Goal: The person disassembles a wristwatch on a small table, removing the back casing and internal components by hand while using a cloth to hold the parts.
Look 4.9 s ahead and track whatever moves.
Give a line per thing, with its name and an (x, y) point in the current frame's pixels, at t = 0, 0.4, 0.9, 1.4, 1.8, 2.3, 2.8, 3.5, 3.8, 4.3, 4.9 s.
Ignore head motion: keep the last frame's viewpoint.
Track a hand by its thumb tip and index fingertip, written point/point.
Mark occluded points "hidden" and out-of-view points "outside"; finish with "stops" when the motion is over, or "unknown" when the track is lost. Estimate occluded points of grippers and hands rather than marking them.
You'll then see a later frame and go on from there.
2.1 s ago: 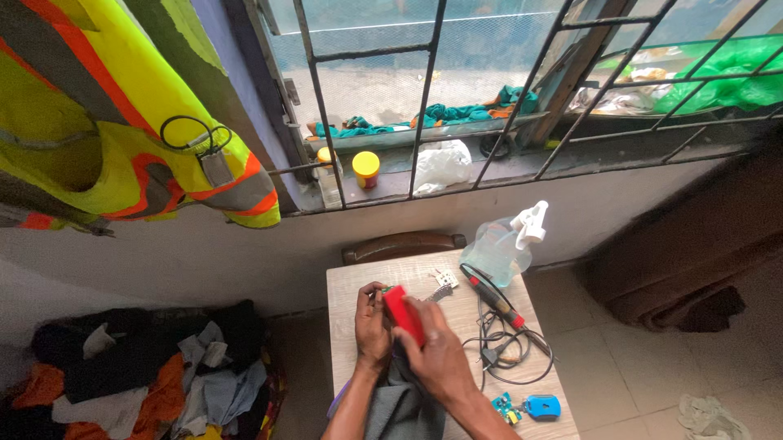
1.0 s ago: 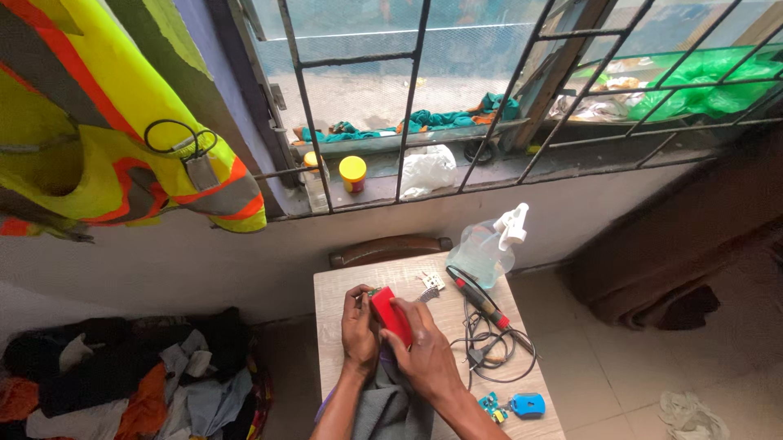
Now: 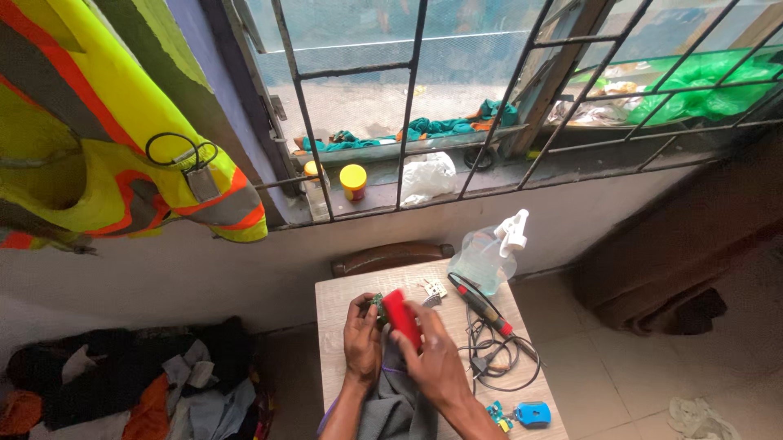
red brush: (401, 318) (399, 317) (402, 314) (402, 314) (416, 308) (420, 301) (403, 307) (422, 298) (409, 310) stops
left hand: (370, 309)/(376, 297) (366, 307)/(378, 296) (373, 308)/(374, 295) (376, 310)/(382, 298) (379, 312)/(385, 299) (379, 313)/(384, 300) (382, 312)/(385, 298) (379, 312)/(386, 301) (379, 309)/(390, 306) (382, 313)/(392, 308) (383, 313)/(388, 303)
right hand: (397, 335)/(410, 302) (394, 336)/(404, 299) (401, 333)/(409, 301) (402, 333)/(405, 296) (420, 327)/(419, 293) (421, 321)/(429, 289) (410, 328)/(409, 297) (427, 317)/(430, 287) (415, 331)/(413, 299) (415, 333)/(415, 304) (414, 338)/(416, 308)

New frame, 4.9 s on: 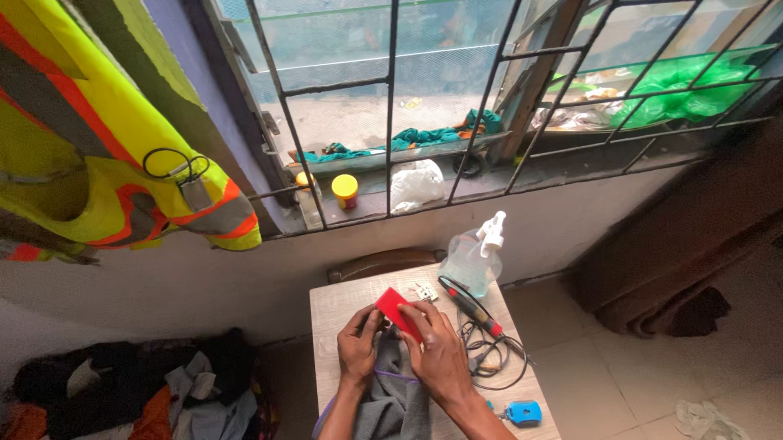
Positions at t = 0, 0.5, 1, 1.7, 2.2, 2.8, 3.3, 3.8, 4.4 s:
right hand: (403, 337)/(404, 308) (411, 325)/(416, 298) (397, 339)/(399, 310) (402, 337)/(407, 305) (404, 337)/(407, 308) (403, 335)/(407, 308) (403, 334)/(412, 306) (397, 339)/(406, 309) (404, 329)/(421, 289)

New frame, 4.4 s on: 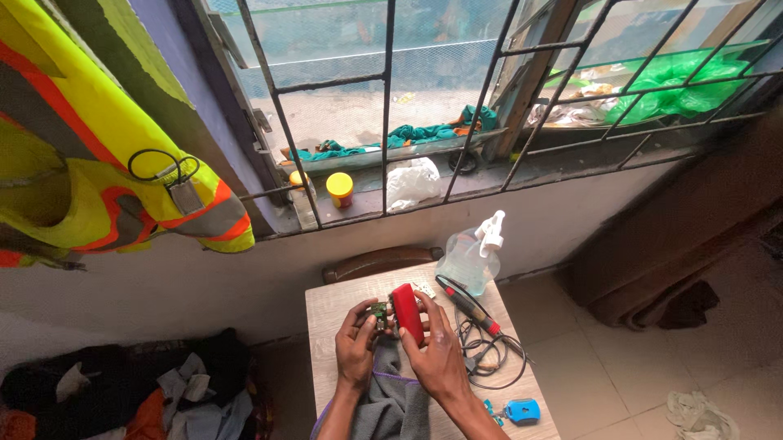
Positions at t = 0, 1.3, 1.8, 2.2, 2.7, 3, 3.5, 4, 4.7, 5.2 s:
red brush: (407, 314) (408, 327) (395, 361) (403, 359) (403, 359) (403, 359) (403, 359) (403, 359) (403, 359) hidden
silver razor blade: (423, 290) (423, 290) (423, 290) (423, 290) (423, 290) (423, 290) (423, 290) (394, 297) (404, 282) hidden
left hand: (373, 318)/(376, 302) (374, 318)/(378, 309) (363, 314)/(366, 294) (368, 322)/(363, 290) (371, 323)/(362, 287) (372, 321)/(362, 288) (373, 320)/(365, 287) (372, 321)/(368, 289) stops
right hand: (402, 331)/(419, 290) (400, 346)/(419, 298) (390, 381)/(402, 332) (458, 330)/(463, 314) (497, 318)/(499, 305) (437, 312)/(437, 296) (415, 298)/(413, 281) (402, 300)/(405, 295) (408, 286)/(407, 280) (387, 312)/(389, 305)

